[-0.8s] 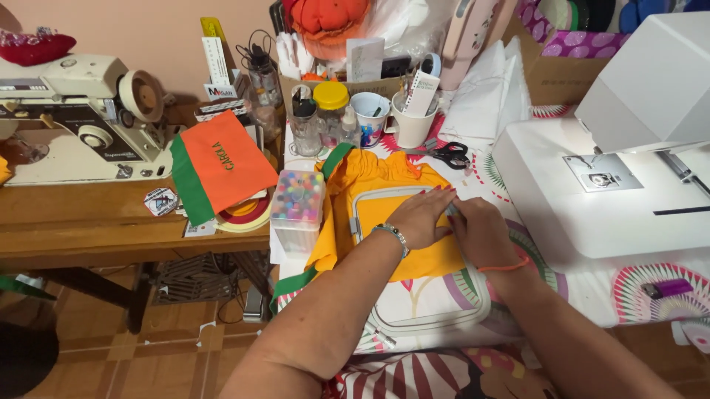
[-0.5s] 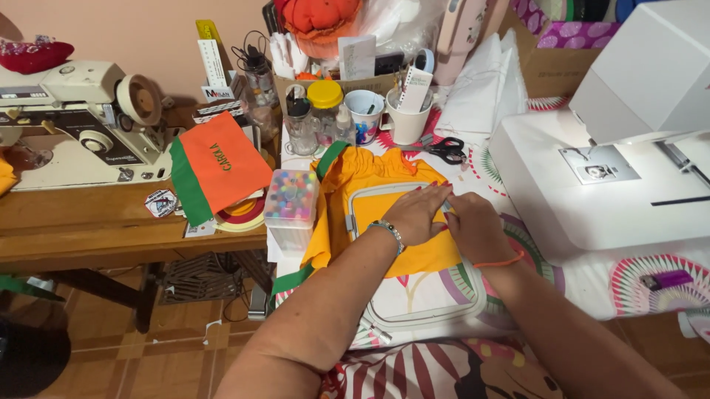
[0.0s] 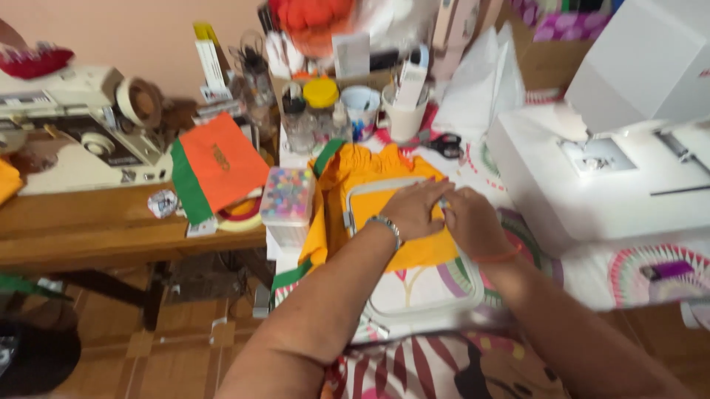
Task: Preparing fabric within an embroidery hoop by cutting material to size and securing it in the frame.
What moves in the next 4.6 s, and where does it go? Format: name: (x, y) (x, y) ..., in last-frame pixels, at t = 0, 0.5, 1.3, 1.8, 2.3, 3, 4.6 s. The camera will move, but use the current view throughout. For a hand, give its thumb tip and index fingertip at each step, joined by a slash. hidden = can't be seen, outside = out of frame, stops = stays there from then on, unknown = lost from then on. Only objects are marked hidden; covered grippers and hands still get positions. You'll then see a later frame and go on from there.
clear plastic box of colorful pins: (287, 205) (287, 205) (287, 205) (287, 205) (287, 205) (287, 205) (306, 148)
left hand: (442, 227)/(451, 189) (433, 214)/(445, 180) (461, 302)/(473, 288) (477, 320)/(478, 286) (403, 346)/(399, 291) (390, 343)/(393, 314) (326, 163)/(285, 129)
right hand: (448, 214)/(444, 198) (470, 223)/(460, 208) (494, 284)/(480, 261) (506, 281)/(491, 258) (498, 257)/(493, 228) (498, 254)/(495, 236) unknown

